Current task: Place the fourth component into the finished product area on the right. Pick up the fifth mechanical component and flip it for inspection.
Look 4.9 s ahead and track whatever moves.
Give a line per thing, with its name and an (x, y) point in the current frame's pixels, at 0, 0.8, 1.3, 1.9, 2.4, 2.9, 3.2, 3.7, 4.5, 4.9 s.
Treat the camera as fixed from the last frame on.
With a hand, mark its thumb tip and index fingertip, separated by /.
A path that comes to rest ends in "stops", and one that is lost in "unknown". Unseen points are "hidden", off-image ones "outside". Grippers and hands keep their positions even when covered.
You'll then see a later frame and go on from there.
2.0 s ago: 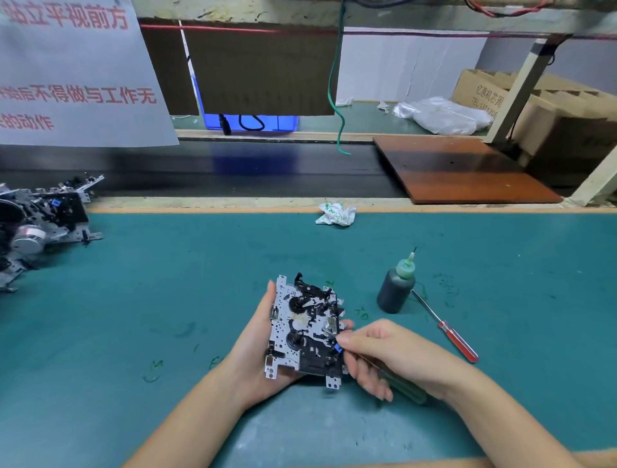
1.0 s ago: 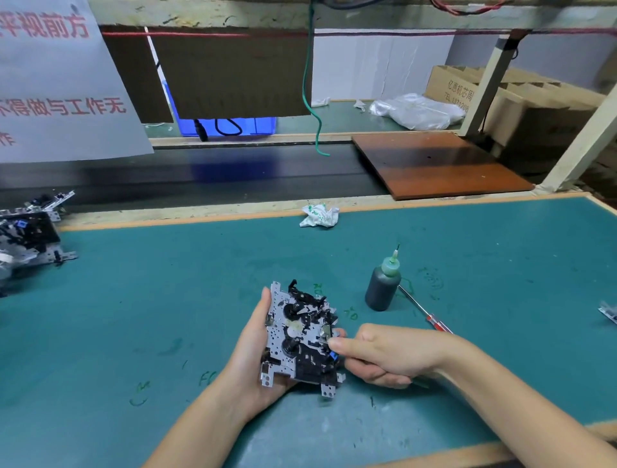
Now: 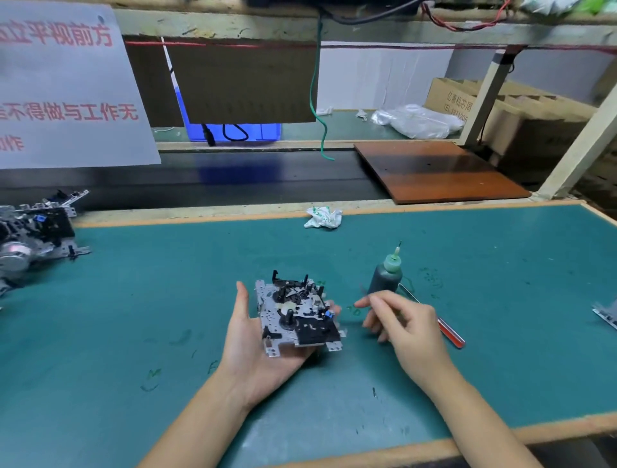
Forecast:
cassette deck mechanism: (297, 315) (310, 330) (311, 331) (311, 331) (312, 331) (311, 332) (312, 334) (316, 351) (340, 335) (331, 335)
green-handled screwdriver: (413, 347) (408, 316) stops
dark squeeze bottle with green nozzle: (387, 275) (407, 274) (410, 287) (404, 290) (404, 290) (389, 278) (390, 287) stops
left hand: (243, 276)/(317, 295) (287, 289)/(337, 307) (292, 288)/(339, 308) (290, 288)/(339, 309) (290, 288)/(339, 310) (287, 287)/(339, 308) (291, 288)/(341, 311) (308, 294)/(349, 328) (296, 284)/(293, 319) (334, 385)/(279, 385)
right hand: (370, 297)/(358, 311) (398, 277)/(401, 264) (409, 271)/(399, 282) (399, 276)/(389, 286) (402, 275)/(392, 281) (372, 291)/(394, 269) (393, 277)/(420, 269) (372, 345)/(372, 320) (362, 373)/(391, 358) (355, 365)/(387, 361)

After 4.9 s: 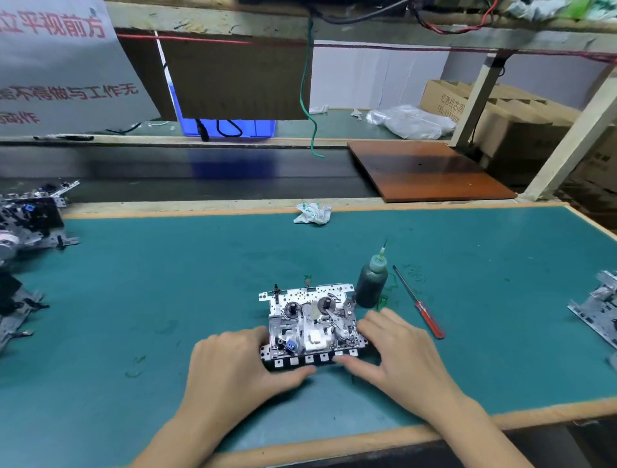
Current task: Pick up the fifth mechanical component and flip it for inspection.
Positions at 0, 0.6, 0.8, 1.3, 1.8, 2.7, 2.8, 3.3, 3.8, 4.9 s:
cassette deck mechanism: (312, 325) (310, 326) (309, 327) (312, 326) (312, 328) (312, 327) (314, 329) (306, 327) (285, 331) (297, 328)
left hand: (313, 373)/(259, 372) (307, 368)/(256, 376) (309, 371)/(255, 373) (298, 375)/(252, 368) (296, 382)/(247, 377) (312, 389)/(258, 371) (311, 398)/(253, 380) (294, 344)/(247, 369) (246, 294)/(223, 354) (295, 304)/(311, 291)
right hand: (334, 354)/(366, 352) (331, 360)/(364, 354) (330, 358)/(364, 355) (335, 356)/(368, 354) (336, 358)/(369, 357) (328, 361)/(366, 359) (325, 364)/(367, 358) (336, 339)/(365, 354) (318, 303)/(337, 347) (300, 330)/(303, 302)

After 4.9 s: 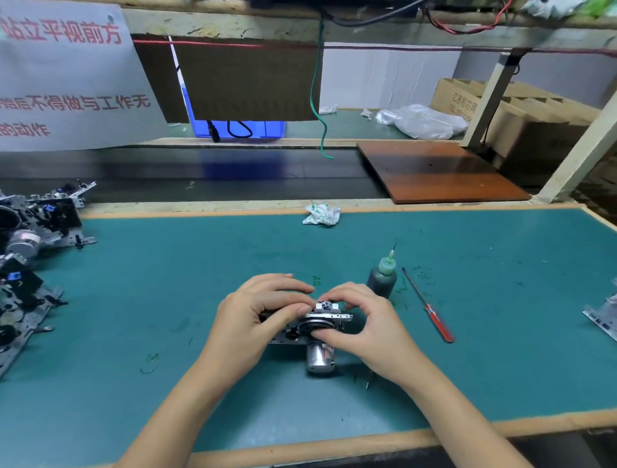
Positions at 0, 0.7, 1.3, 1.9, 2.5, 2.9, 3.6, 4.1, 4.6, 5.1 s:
cassette deck mechanism: (307, 329) (307, 327) (308, 327) (309, 326) (339, 330) (536, 346) (611, 352) (574, 322) stops
cassette deck mechanism: (21, 309) (21, 309) (21, 309) (21, 309) (21, 309) (21, 309) (21, 309) (21, 309) (21, 309) (12, 300)
left hand: (305, 305)/(321, 292) (307, 306)/(323, 302) (309, 306)/(322, 290) (311, 304)/(326, 293) (344, 300)/(334, 298) (592, 297)/(586, 293) outside (612, 302)/(610, 284) (154, 360)/(164, 352) outside
right hand: (310, 331)/(313, 304) (324, 332)/(332, 315) (314, 333)/(313, 310) (326, 339)/(340, 329) (345, 312)/(371, 321) (591, 316)/outside outside (607, 310)/outside (177, 373)/(181, 350) (52, 283)/(39, 242)

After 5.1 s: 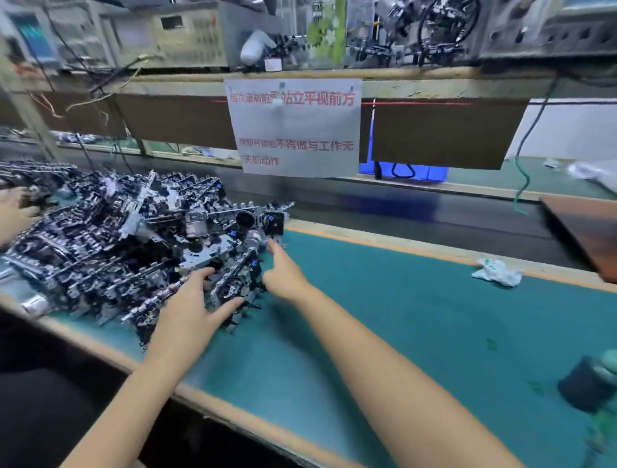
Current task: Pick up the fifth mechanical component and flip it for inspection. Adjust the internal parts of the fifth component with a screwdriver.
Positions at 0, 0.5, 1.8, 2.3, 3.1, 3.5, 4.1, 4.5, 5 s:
cassette deck mechanism: (237, 278) (354, 292) (485, 391) (493, 394) (488, 370) (463, 369) (461, 391) stops
green-handled screwdriver: (598, 434) (598, 434) (598, 434) (598, 434) (598, 434) (598, 434) outside outside outside
left hand: (240, 298)/(216, 270) (345, 324)/(351, 289) (474, 440)/(479, 328) (485, 457)/(468, 327) (453, 341)/(484, 351) (453, 310)/(503, 347) (437, 328)/(502, 375) (436, 331)/(495, 376) (438, 330)/(500, 380)
right hand: (270, 275)/(265, 242) (387, 296)/(376, 256) (545, 424)/(548, 435) (559, 421)/(560, 387) (513, 442)/(473, 375) (555, 408)/(541, 399) (525, 406)/(538, 445) (505, 401)/(527, 447) (502, 405)/(532, 454)

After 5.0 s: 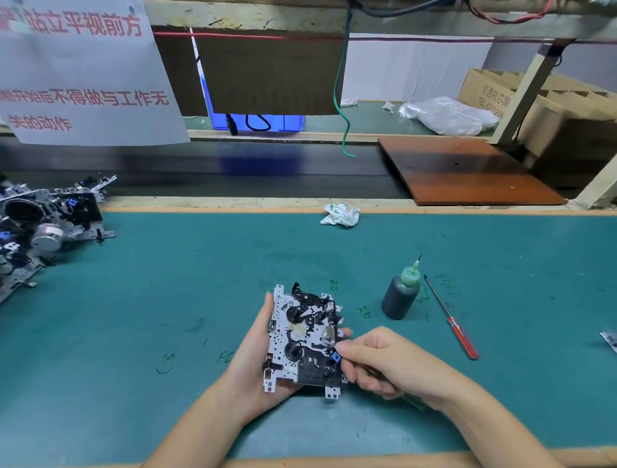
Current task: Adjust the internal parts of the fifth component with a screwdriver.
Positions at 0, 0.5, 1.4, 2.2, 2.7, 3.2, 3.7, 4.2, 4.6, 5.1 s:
cassette deck mechanism: (305, 341) (308, 341) (307, 339) (307, 347) (331, 353) (328, 339) (328, 338) (336, 345) (333, 344) (331, 343)
green-handled screwdriver: (388, 382) (390, 377) (412, 385) hidden hidden hidden hidden hidden hidden hidden
left hand: (278, 290)/(336, 318) (281, 291)/(335, 321) (277, 292)/(332, 318) (270, 291)/(338, 324) (295, 276)/(309, 332) (330, 391)/(275, 383) (328, 374)/(267, 382) (335, 413)/(280, 393) (329, 394)/(275, 389) (325, 386)/(274, 387)
right hand: (332, 343)/(350, 379) (330, 338)/(367, 382) (344, 314)/(383, 366) (367, 321)/(362, 287) (355, 386)/(387, 362) (352, 368)/(386, 363) (344, 385)/(384, 364) (350, 377)/(388, 358) (355, 376)/(388, 362) (349, 389)/(384, 368)

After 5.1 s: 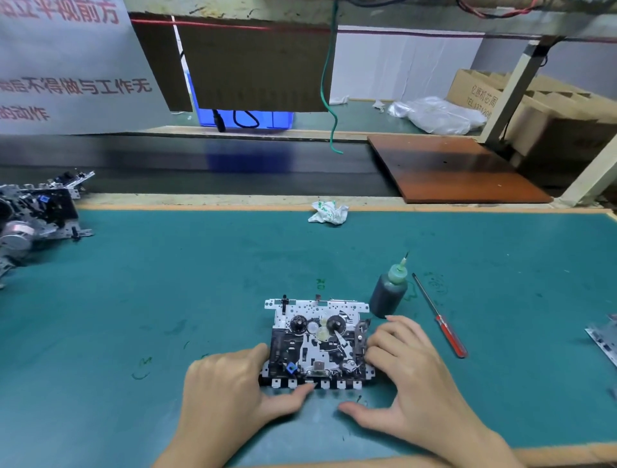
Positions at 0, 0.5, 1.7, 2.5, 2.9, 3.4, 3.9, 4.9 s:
cassette deck mechanism: (317, 344) (320, 341) (319, 346) (319, 345) (319, 347) (315, 342) (302, 332) (298, 328)
dark squeeze bottle with green nozzle: (389, 290) (389, 290) (389, 290) (389, 290) (389, 290) (389, 290) (389, 290) (408, 345)
left hand: (310, 389)/(257, 391) (314, 415)/(269, 395) (307, 374)/(248, 391) (320, 399)/(251, 389) (318, 397)/(259, 397) (312, 384)/(250, 390) (307, 380)/(256, 385) (304, 373)/(277, 379)
right hand: (335, 391)/(371, 369) (335, 379)/(375, 359) (340, 379)/(375, 366) (339, 373)/(376, 367) (338, 375)/(375, 362) (342, 372)/(365, 359) (374, 327)/(388, 307) (407, 335)/(399, 331)

